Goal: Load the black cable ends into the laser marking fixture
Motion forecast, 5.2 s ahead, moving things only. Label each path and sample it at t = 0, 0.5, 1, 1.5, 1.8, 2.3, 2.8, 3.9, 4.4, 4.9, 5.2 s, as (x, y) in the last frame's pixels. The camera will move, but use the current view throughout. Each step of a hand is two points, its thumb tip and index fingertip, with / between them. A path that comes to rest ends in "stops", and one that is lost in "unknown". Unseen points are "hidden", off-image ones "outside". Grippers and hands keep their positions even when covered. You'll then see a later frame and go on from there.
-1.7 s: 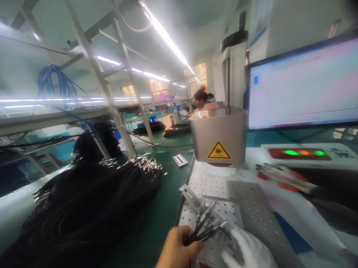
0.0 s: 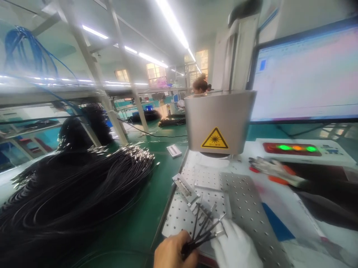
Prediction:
bunch of black cables with metal ends: (196, 240) (189, 223) (196, 221) (197, 226) (199, 226) (197, 225) (191, 223) (194, 229) stops
left hand: (191, 252)/(188, 257) (195, 228)/(183, 240) (196, 231)/(193, 234) (191, 235)/(192, 238) (194, 237)/(195, 240) (200, 231)/(193, 238) (188, 226)/(181, 235) (192, 230)/(183, 238) (192, 234)/(189, 236) (188, 218)/(183, 228) (190, 227)/(183, 236)
right hand: (219, 236)/(215, 223) (218, 235)/(216, 223) (217, 236)/(215, 228) (218, 236)/(213, 225) (219, 237)/(213, 227) (221, 236)/(209, 227) (218, 236)/(208, 227) (219, 235)/(206, 221) stops

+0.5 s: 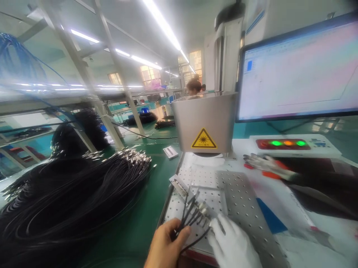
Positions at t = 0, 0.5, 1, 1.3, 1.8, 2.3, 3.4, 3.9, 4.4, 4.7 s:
bunch of black cables with metal ends: (186, 223) (193, 220) (195, 226) (196, 226) (194, 224) (189, 222) (191, 229) stops
left hand: (192, 227)/(181, 240) (193, 230)/(190, 234) (189, 235)/(189, 237) (192, 237)/(192, 240) (197, 230)/(191, 237) (185, 226)/(178, 235) (189, 230)/(181, 239) (189, 234)/(187, 236) (185, 218)/(180, 228) (188, 227)/(180, 236)
right hand: (215, 233)/(213, 221) (215, 234)/(212, 226) (216, 234)/(211, 223) (216, 235)/(210, 225) (218, 234)/(207, 225) (215, 234)/(206, 226) (216, 233)/(203, 220) stops

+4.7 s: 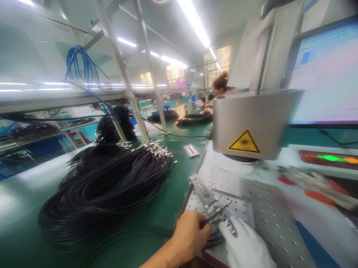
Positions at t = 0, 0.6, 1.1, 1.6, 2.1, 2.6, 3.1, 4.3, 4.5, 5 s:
bunch of black cables with metal ends: (212, 227) (214, 229) (206, 230) (213, 223) (214, 227) (213, 228) (203, 230) (207, 229) (207, 228) (210, 232)
left hand: (208, 227)/(200, 233) (209, 230)/(202, 233) (206, 214)/(207, 217) (208, 220)/(208, 221) (208, 223)/(209, 220) (209, 224)/(209, 223) (195, 203)/(197, 209) (197, 223)/(197, 230) (200, 223)/(200, 230) (205, 217)/(204, 216)
right hand: (236, 243)/(221, 225) (238, 245)/(219, 222) (233, 245)/(216, 222) (233, 243)/(216, 221) (234, 244)/(215, 219) (233, 242)/(215, 218) (234, 240)/(214, 217) (232, 240)/(212, 211) (231, 239)/(212, 212) (235, 237)/(221, 207)

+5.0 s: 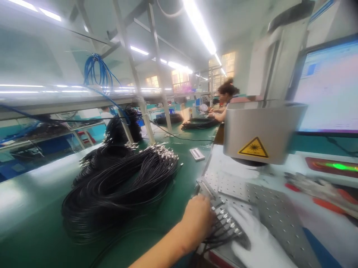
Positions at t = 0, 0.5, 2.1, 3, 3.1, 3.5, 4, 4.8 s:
bunch of black cables with metal ends: (216, 232) (221, 223) (220, 224) (215, 225) (217, 226) (216, 228) (216, 230) (214, 227)
left hand: (212, 216)/(211, 216) (225, 232)/(226, 233) (226, 238)/(226, 241) (231, 245)/(229, 242) (235, 249)/(231, 244) (234, 253)/(234, 250) (238, 255)/(234, 254) (206, 187)/(202, 178)
right hand: (241, 237)/(227, 208) (248, 235)/(242, 218) (244, 240)/(235, 226) (245, 238)/(240, 219) (247, 239)/(241, 219) (251, 242)/(242, 228) (251, 243)/(240, 231) (241, 241)/(230, 219)

